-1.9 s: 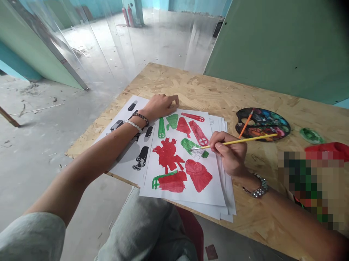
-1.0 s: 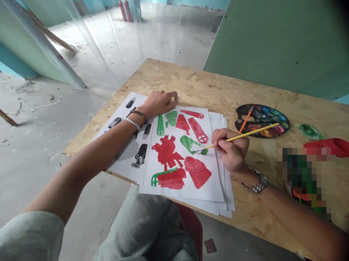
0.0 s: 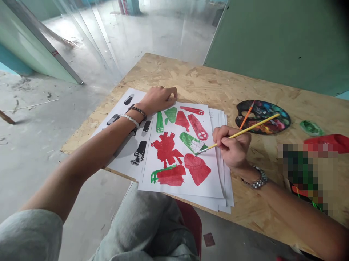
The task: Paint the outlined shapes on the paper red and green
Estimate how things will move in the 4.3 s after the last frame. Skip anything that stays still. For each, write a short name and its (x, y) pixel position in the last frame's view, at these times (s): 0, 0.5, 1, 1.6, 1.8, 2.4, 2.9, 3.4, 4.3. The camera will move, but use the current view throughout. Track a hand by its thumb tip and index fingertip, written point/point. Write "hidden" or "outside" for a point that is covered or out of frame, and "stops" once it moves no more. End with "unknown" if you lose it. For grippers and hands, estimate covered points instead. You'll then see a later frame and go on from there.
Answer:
right hand: (217, 136)/(219, 147) (214, 134)/(215, 143) (214, 135)/(214, 143) (216, 136)/(217, 145) (216, 135)/(217, 145) (217, 136)/(219, 146) (217, 133)/(219, 146) (218, 133)/(219, 146) (215, 129)/(215, 140)

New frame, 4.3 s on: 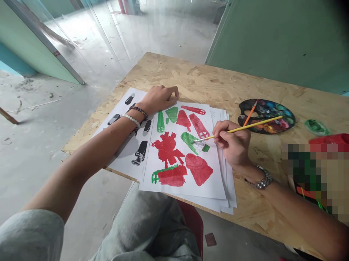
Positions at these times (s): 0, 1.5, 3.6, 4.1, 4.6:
yellow paintbrush: (238, 129) (239, 131) (224, 120) (234, 122) (228, 126)
right hand: (218, 128)/(218, 140) (219, 131)/(222, 145) (218, 126)/(216, 125) (227, 120)/(218, 126) (215, 130)/(209, 135)

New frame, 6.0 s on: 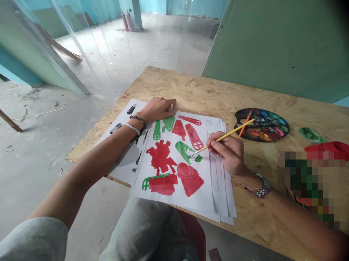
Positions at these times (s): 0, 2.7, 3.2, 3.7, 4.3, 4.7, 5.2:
yellow paintbrush: (222, 138) outside outside outside outside (344, 132) (340, 134)
right hand: (210, 141)/(207, 146) outside unknown

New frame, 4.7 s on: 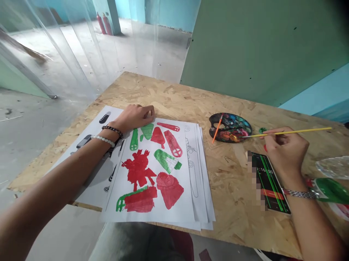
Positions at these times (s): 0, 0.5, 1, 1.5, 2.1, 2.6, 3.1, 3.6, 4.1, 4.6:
yellow paintbrush: (286, 133) (284, 135) (282, 138) (278, 139) (279, 140) (280, 140) (276, 142) (277, 146) (273, 146) (279, 146)
right hand: (265, 138)/(263, 135) (264, 140)/(261, 137) (261, 143)/(257, 140) (260, 144)/(255, 142) (263, 144)/(258, 144) (264, 143)/(259, 144) (260, 144)/(256, 146) (260, 145)/(260, 151) stops

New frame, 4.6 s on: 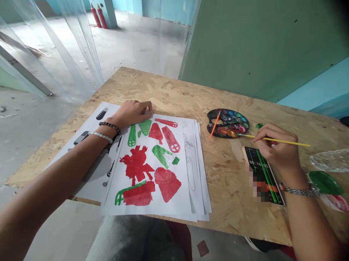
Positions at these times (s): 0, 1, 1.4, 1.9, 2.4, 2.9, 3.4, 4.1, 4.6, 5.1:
yellow paintbrush: (274, 140) (282, 131) (275, 132) (273, 127) (262, 132) (274, 136) (272, 138) (269, 143) (269, 142) (265, 147)
right hand: (255, 140)/(255, 145) (262, 133)/(257, 132) (258, 133)/(255, 133) (265, 132)/(264, 126) (257, 135)/(255, 132) (256, 138)/(253, 137) (256, 137)/(253, 139) (258, 141)/(257, 145) (258, 139)/(256, 144) (254, 142)/(257, 148)

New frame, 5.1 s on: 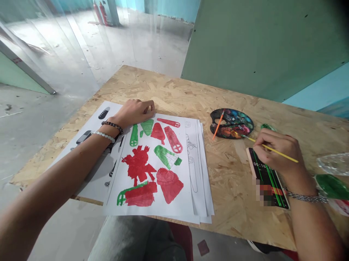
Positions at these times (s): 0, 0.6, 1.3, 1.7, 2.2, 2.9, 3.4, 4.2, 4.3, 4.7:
yellow paintbrush: (270, 149) (272, 151) (279, 147) (267, 143) (264, 145) (263, 147) (258, 150) (275, 139) (278, 140) (269, 146)
right hand: (259, 144)/(262, 149) (259, 144)/(264, 152) (263, 143)/(267, 150) (256, 139)/(254, 144) (251, 141)/(249, 145) (248, 141)/(248, 147) (244, 145)/(249, 152) (258, 135)/(252, 135) (258, 135)/(252, 137) (252, 143)/(247, 145)

